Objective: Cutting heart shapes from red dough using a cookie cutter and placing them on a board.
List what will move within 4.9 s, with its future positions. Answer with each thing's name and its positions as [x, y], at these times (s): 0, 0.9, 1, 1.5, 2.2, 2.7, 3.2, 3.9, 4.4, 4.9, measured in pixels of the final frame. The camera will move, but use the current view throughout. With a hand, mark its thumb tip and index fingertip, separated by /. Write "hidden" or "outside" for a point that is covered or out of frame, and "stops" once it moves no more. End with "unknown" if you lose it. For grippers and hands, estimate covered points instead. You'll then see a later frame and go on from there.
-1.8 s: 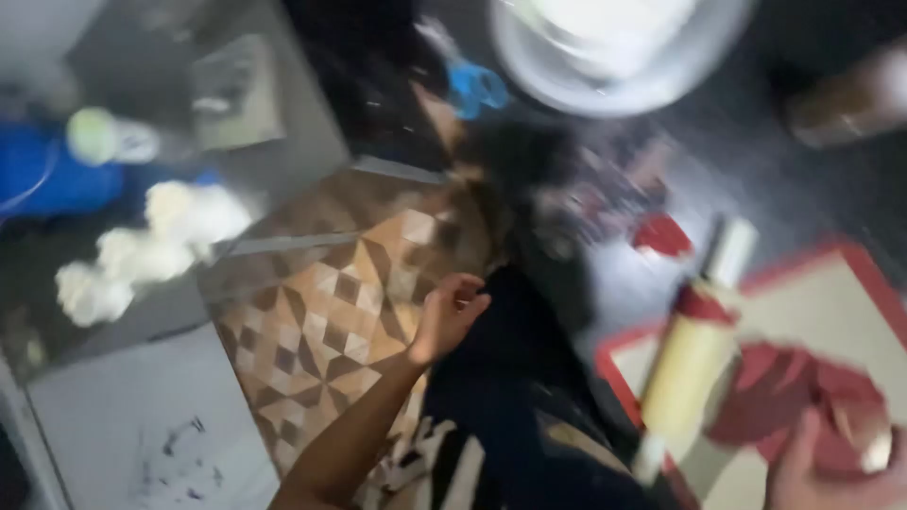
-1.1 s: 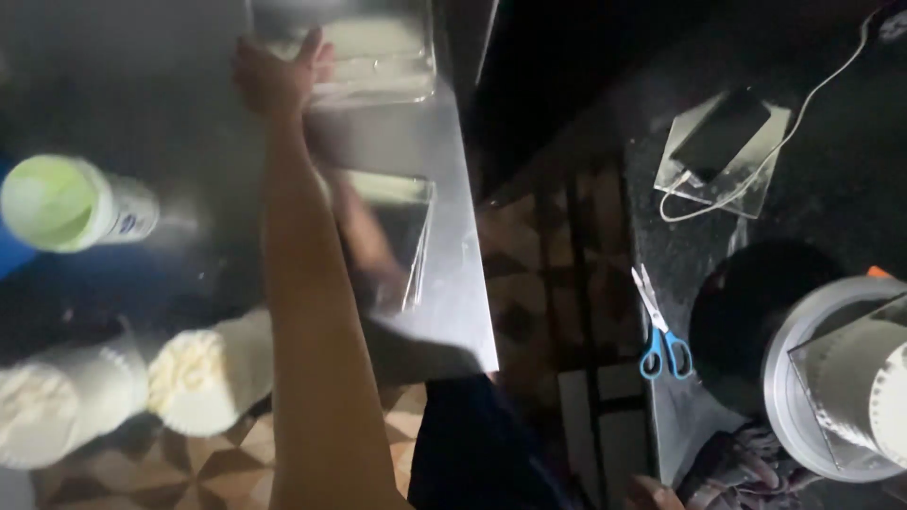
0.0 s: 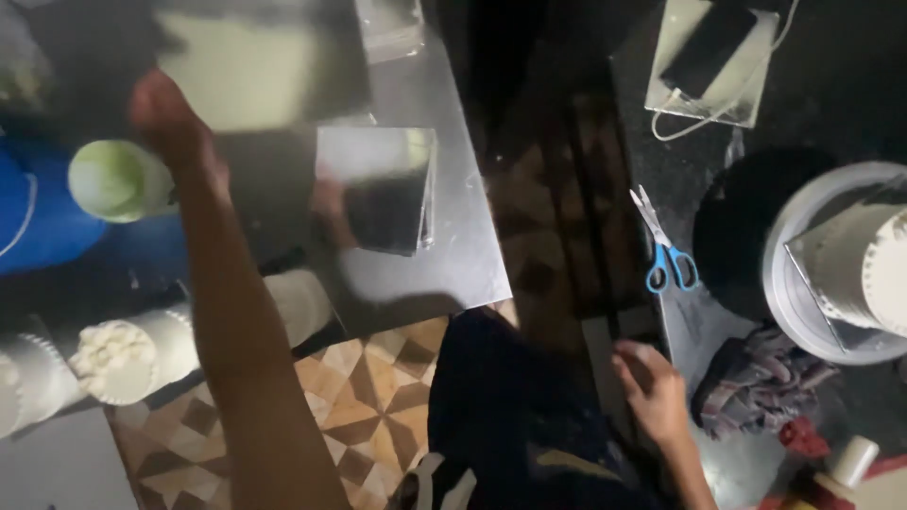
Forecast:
silver square cake board: [262, 60] [666, 399] [656, 387] [473, 207] [434, 143] [481, 203] [481, 203] [481, 203] hidden hidden
white-backed cake board with printed text: [390, 21] [390, 21] [390, 21] [390, 21] outside [469, 63] [563, 399] [622, 424] [665, 395] [664, 370]
left hand: [189, 103]/[194, 105] [621, 335]/[600, 303] [603, 330]/[579, 291] [375, 85]/[339, 85] [384, 162]/[370, 145] [411, 86]/[373, 73] [425, 335]/[428, 333] [681, 417]/[691, 386] [772, 431]/[792, 399] outside
right hand: [617, 361]/[621, 345] [618, 313]/[611, 317] [615, 305]/[607, 307] [499, 173]/[511, 185] [513, 25]/[520, 24] [525, 88]/[537, 68] [638, 335]/[643, 319] outside outside unknown

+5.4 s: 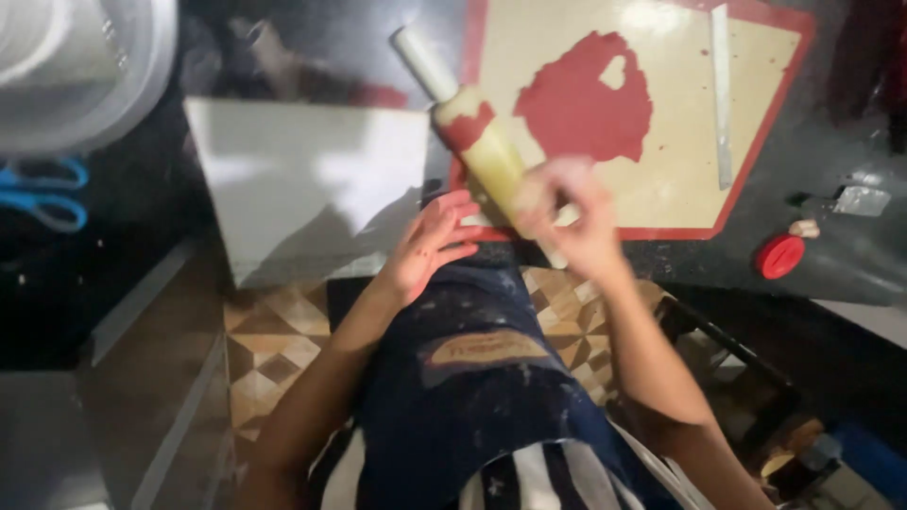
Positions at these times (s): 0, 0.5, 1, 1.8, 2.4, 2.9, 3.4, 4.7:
white-backed cake board with printed text: [312, 184] [312, 184] [312, 184] [344, 182] [388, 160] [350, 169] stops
heart-shaped cookie cutter: [546, 198] [413, 243] [399, 235] [560, 207] [655, 153] [668, 105] [666, 92] [418, 224]
red dough heart: hidden hidden [326, 177] [337, 112] stops
left hand: [452, 217]/[467, 202] [370, 251]/[382, 242] [267, 199]/[308, 179] [250, 237]/[248, 232] [371, 161]/[280, 142] [401, 208]/[354, 182] [469, 207]/[456, 180] [341, 204]/[369, 196]
right hand: [535, 208]/[543, 175] [363, 282]/[364, 254] [371, 243]/[372, 230] [561, 206]/[566, 192] [671, 147]/[680, 130] [701, 82]/[732, 63] [696, 38]/[709, 31] [393, 221]/[389, 198]

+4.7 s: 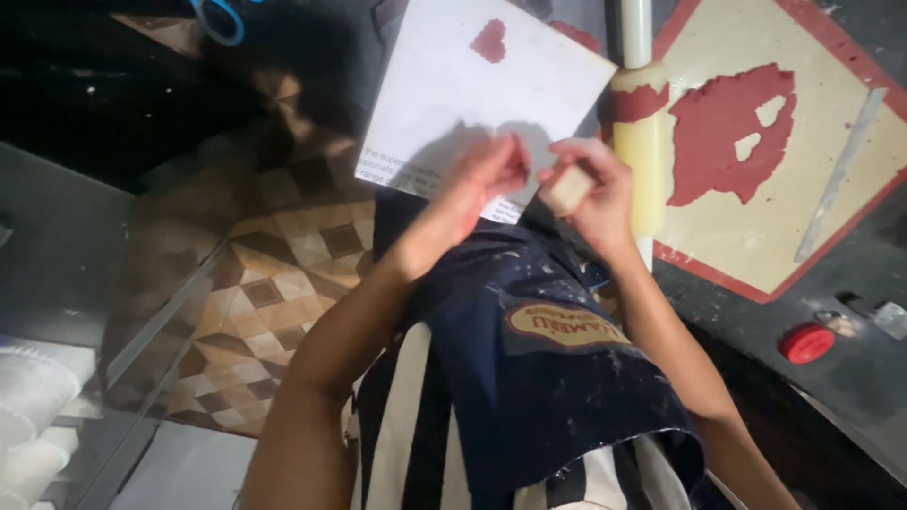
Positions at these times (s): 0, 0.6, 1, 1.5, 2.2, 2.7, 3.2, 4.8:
white-backed cake board with printed text: [475, 106] [475, 106] [516, 105] [534, 103] stops
heart-shaped cookie cutter: [567, 190] [662, 211] [775, 214] [798, 130] [837, 117] [658, 214] [581, 214] hidden
red dough heart: [513, 159] [470, 6] stops
left hand: [501, 142]/[522, 145] [418, 97]/[413, 85] [477, 20]/outside [491, 53]/[475, 10] [625, 154]/[623, 124] [646, 202]/[653, 184] [573, 214]/[584, 193] [547, 201]/[545, 183]
right hand: [544, 178]/[554, 153] [653, 210]/[665, 186] [767, 219]/[794, 194] [799, 137]/[818, 132] [848, 105]/[887, 82] [660, 227]/[689, 183] [578, 215]/[576, 171] unknown

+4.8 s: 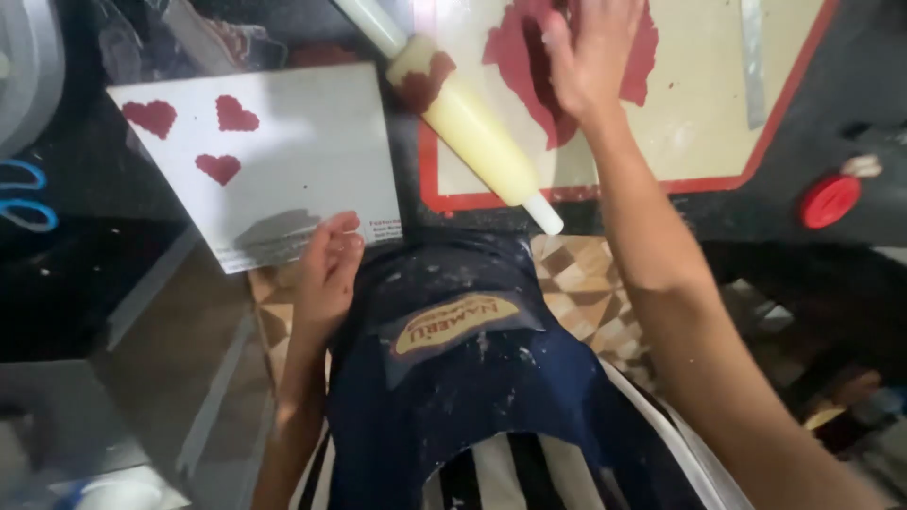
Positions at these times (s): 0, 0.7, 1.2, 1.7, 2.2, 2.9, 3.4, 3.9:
heart-shaped cookie cutter: hidden [403, 246] [400, 220] [436, 193] [429, 195] [658, 71] [663, 59] hidden
red dough heart: hidden hidden hidden [411, 174] [408, 178] [319, 132] stops
left hand: [354, 235]/[351, 214] [396, 226]/[416, 197] [382, 217]/[402, 196] [382, 160]/[415, 142] [383, 159]/[417, 141] [348, 210]/[364, 199] [373, 211]/[381, 201] [392, 212]/[397, 198]

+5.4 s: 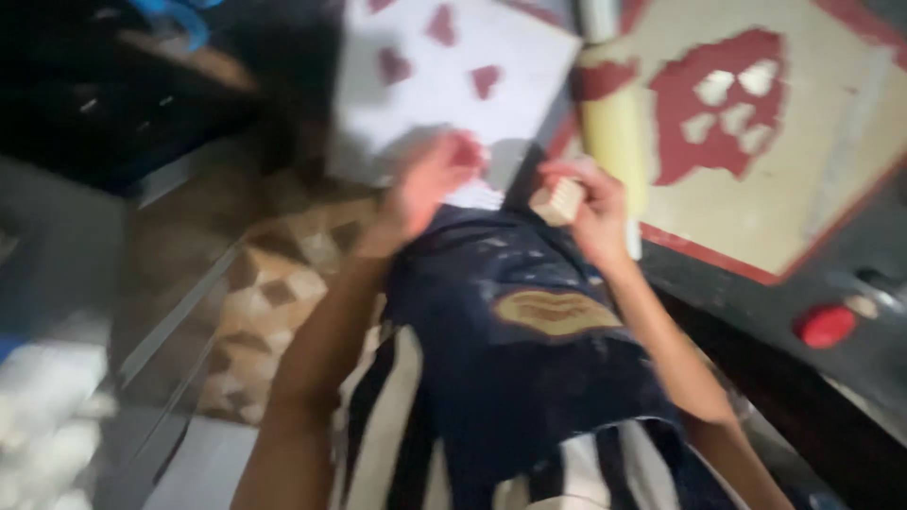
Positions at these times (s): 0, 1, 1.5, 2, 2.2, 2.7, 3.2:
heart-shaped cookie cutter: [557, 201] [762, 53] [770, 69] [698, 82] [726, 75] [562, 200] [502, 208]
red dough heart: [462, 153] [433, 105] stops
left hand: [445, 154]/[464, 149] [499, 181]/[499, 166] [501, 180]/[499, 168] [509, 178]/[507, 161] [514, 174]/[512, 159] [550, 199]/[569, 190] [485, 220]/[499, 186]
right hand: [555, 187]/[547, 172] [788, 58]/[794, 46] [800, 53]/[833, 33] [727, 33]/[743, 24] [716, 85]/[754, 43] [561, 231]/[567, 177] [499, 205]/[500, 176]

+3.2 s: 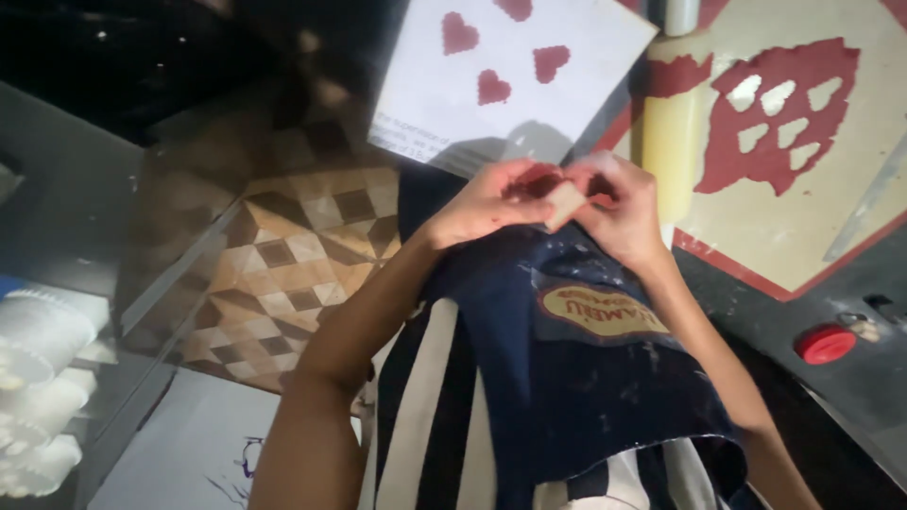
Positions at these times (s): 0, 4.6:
heart-shaped cookie cutter: [564, 204] [802, 159]
red dough heart: [541, 184] [454, 117]
right hand: [561, 201]/[567, 172] [822, 135]/[821, 146]

